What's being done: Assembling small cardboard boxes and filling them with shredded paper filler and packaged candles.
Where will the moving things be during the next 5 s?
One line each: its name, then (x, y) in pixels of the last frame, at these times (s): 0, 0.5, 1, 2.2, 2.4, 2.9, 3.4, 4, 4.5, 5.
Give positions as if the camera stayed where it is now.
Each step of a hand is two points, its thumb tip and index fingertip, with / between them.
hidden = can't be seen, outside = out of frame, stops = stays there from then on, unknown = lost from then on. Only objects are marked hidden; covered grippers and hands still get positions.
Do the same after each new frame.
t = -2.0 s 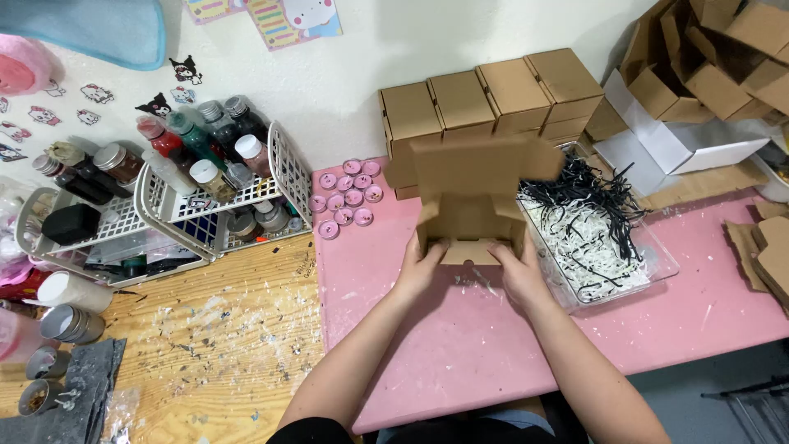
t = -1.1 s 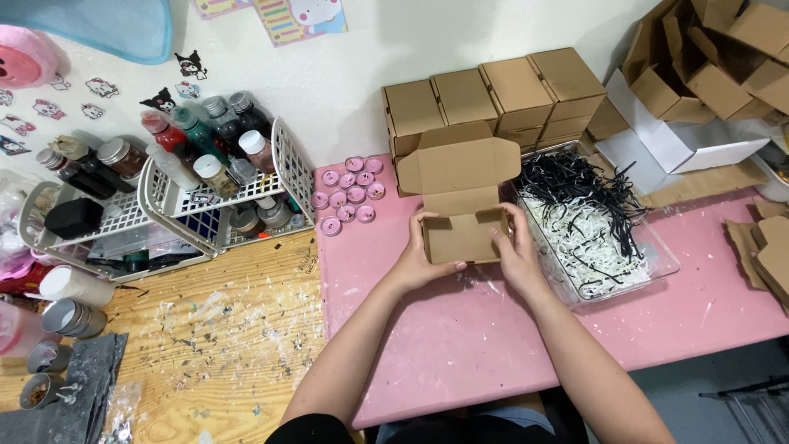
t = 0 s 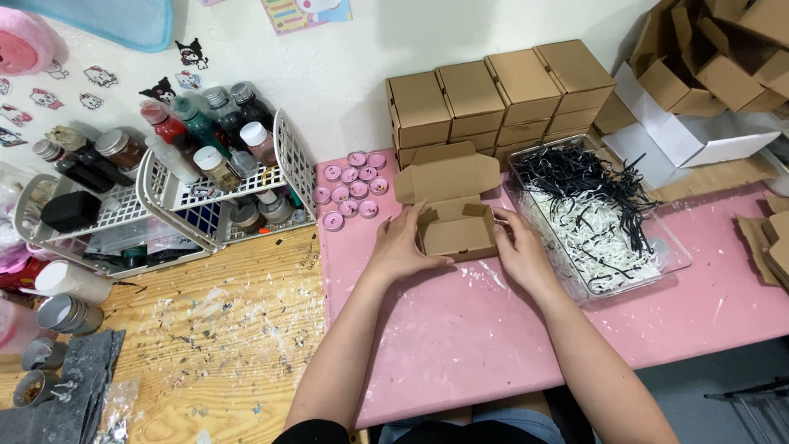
small brown cardboard box: (454, 222) (459, 228) (469, 218) (467, 242) stops
bunch of black shredded paper: hidden hidden (599, 188) (763, 86) (715, 89) (556, 127) (479, 207) (469, 221) (468, 249) (470, 252)
left hand: (450, 268)/(422, 198) (440, 284)/(426, 207) (488, 254)/(475, 215) (568, 209)/(572, 205) (607, 210)/(615, 162) (476, 236)/(489, 199) (440, 217)/(442, 190) (457, 225)/(460, 221) (448, 265)/(455, 246) (461, 272)/(455, 256)
right hand: (497, 227)/(495, 209) (494, 228)/(496, 208) (604, 200)/(606, 172) outside (749, 52)/(743, 45) (577, 104)/(573, 89) (492, 191)/(485, 178) (477, 211)/(469, 200) (487, 255)/(474, 234) (497, 252)/(484, 237)

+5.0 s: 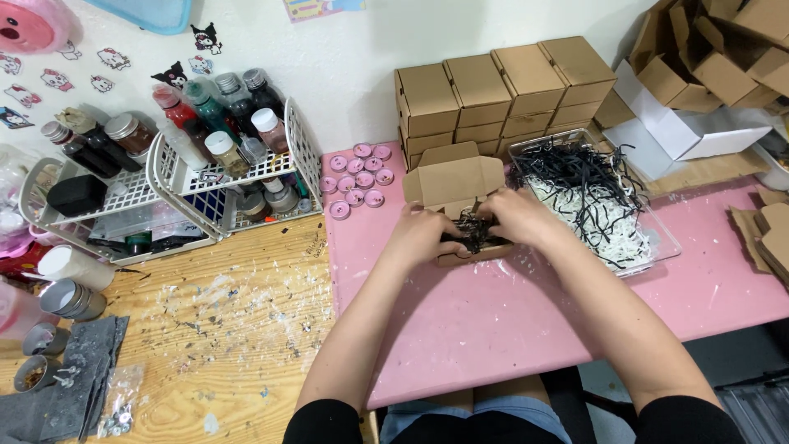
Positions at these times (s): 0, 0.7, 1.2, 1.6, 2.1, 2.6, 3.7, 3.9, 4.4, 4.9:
bunch of black shredded paper: (470, 232) (468, 232) (492, 226) (515, 210) (508, 217) (507, 220) (464, 231) stops
left hand: (461, 251)/(455, 236) (457, 247)/(459, 241) (477, 248)/(472, 243) (488, 243)/(494, 232) (483, 257)/(478, 248) (483, 251)/(483, 236) (451, 197)/(454, 196) (458, 207)/(464, 202) (453, 202)/(455, 199) (456, 211)/(460, 198)
right hand: (496, 233)/(483, 218) (484, 241)/(474, 235) (521, 200)/(510, 182) (569, 230)/(566, 221) (640, 153)/(650, 141) (653, 153)/(651, 152) (486, 194)/(490, 171) (498, 191)/(490, 188) (477, 226)/(467, 216) (477, 223)/(481, 217)

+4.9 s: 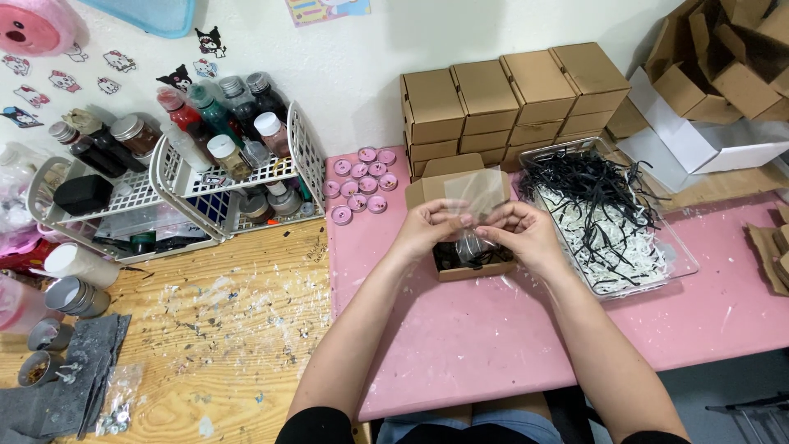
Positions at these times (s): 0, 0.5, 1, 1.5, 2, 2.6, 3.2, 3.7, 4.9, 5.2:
small clear plastic bag: (473, 216) (480, 217) (469, 236) (464, 244) (461, 259) (462, 260) (461, 262) (462, 262) (480, 278) (476, 308)
left hand: (463, 218)/(468, 204) (473, 238)/(481, 219) (459, 218)/(457, 212) (462, 221)/(456, 208) (470, 240)/(469, 217) (469, 241)/(468, 214) (469, 243)/(471, 216) (469, 243)/(471, 214) (474, 246)/(469, 237) (476, 264)/(471, 264)
right hand: (484, 231)/(489, 224) (498, 211)/(504, 191) (484, 233)/(491, 202) (479, 240)/(494, 194) (482, 254)/(492, 229) (482, 251)/(502, 214) (483, 254)/(490, 226) (478, 253)/(499, 217) (481, 261)/(487, 255) (433, 216)/(436, 185)

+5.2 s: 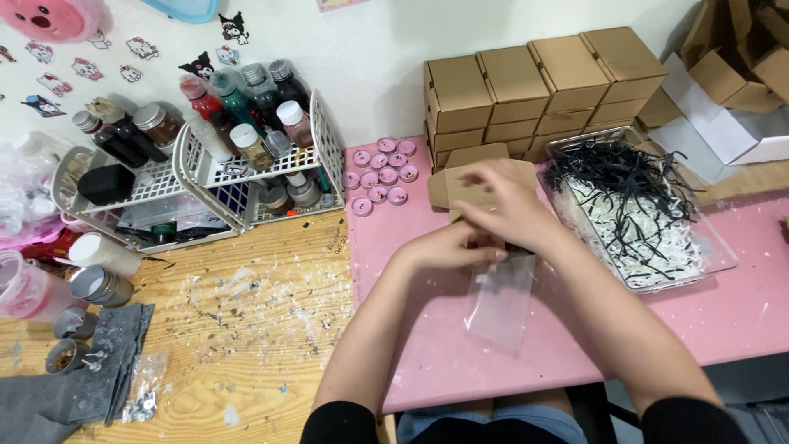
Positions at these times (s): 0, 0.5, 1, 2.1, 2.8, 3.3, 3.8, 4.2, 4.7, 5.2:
small brown cardboard box: (481, 212) (481, 212) (481, 212) (481, 212) (481, 212) (481, 212) (498, 234) (496, 233) (494, 232) (492, 224)
small clear plastic bag: (501, 302) (472, 324) (485, 298) (523, 236) (506, 199) (487, 232) (478, 245) stops
pink tealight candle: (397, 195) (395, 194) (454, 160) (541, 204) (509, 211) (509, 238) (507, 242) (505, 244) (499, 249) (497, 245)
left hand: (501, 258)/(495, 258) (480, 281)/(475, 284) (477, 271)/(484, 268) (522, 225)/(525, 218) (522, 170)/(517, 162) (457, 190)/(455, 177) (447, 208)/(437, 194) (442, 208)/(423, 214) (460, 220)/(430, 218) (452, 213)/(424, 193)
right hand: (459, 208)/(463, 177) (396, 208)/(393, 164) (455, 176)/(459, 133) (555, 215)/(540, 189) (525, 207)/(519, 195) (511, 218)/(503, 216) (494, 237)/(488, 224) (502, 237)/(507, 220) (499, 261)/(507, 251) (522, 226)/(528, 200)

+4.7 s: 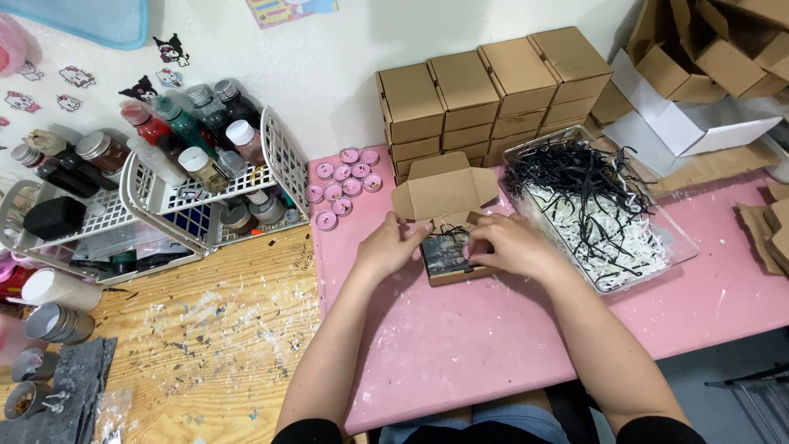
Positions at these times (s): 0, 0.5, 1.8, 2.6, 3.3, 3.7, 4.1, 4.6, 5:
small brown cardboard box: (455, 239) (454, 231) (452, 203) (461, 206) (458, 209) (454, 208) (441, 208) (429, 199) (418, 78)
bunch of black shredded paper: (449, 252) (449, 252) (432, 212) (435, 217) hidden hidden hidden hidden hidden
small clear plastic bag: (451, 252) (452, 246) (446, 209) (450, 213) hidden hidden hidden hidden hidden
pink tealight candle: (472, 250) (470, 247) (463, 210) (466, 211) hidden hidden hidden hidden hidden
left hand: (431, 226)/(402, 226) (423, 219)/(396, 201) (440, 225)/(399, 182) (445, 225)/(412, 195) (432, 233)/(405, 173) (429, 218)/(414, 175) (406, 211)/(408, 179) (363, 190)/(386, 164) (412, 146)/(385, 112)
right hand: (471, 264)/(479, 252) (492, 227)/(495, 201) (517, 185)/(497, 174) (515, 184)/(501, 179) (467, 215)/(470, 192) (460, 222)/(462, 202) (455, 243)/(446, 210) (453, 247)/(447, 209) (401, 120)/(422, 88)

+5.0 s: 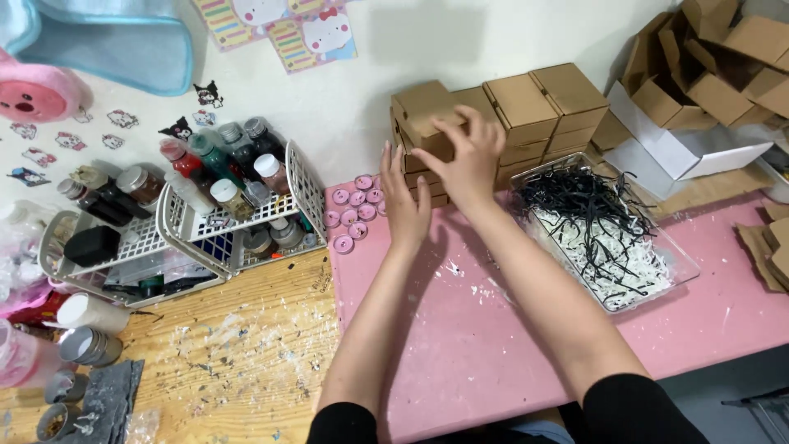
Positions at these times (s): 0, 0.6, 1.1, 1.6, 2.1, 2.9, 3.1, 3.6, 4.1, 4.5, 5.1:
left hand: (424, 178)/(399, 147) (428, 171)/(386, 150) (521, 257)/(527, 246) (605, 273)/(612, 265) (781, 353)/(787, 337) (747, 318)/(730, 291) (741, 316)/(725, 291) (740, 315)/(730, 296) (773, 306)/(742, 254) (780, 280)/(740, 247) (774, 253)/(767, 246)
right hand: (414, 154)/(434, 126) (400, 152)/(416, 115) (753, 237)/(781, 226) outside outside (776, 311)/outside (781, 308)/(785, 294) (776, 308)/(787, 287) outside (782, 320)/outside outside

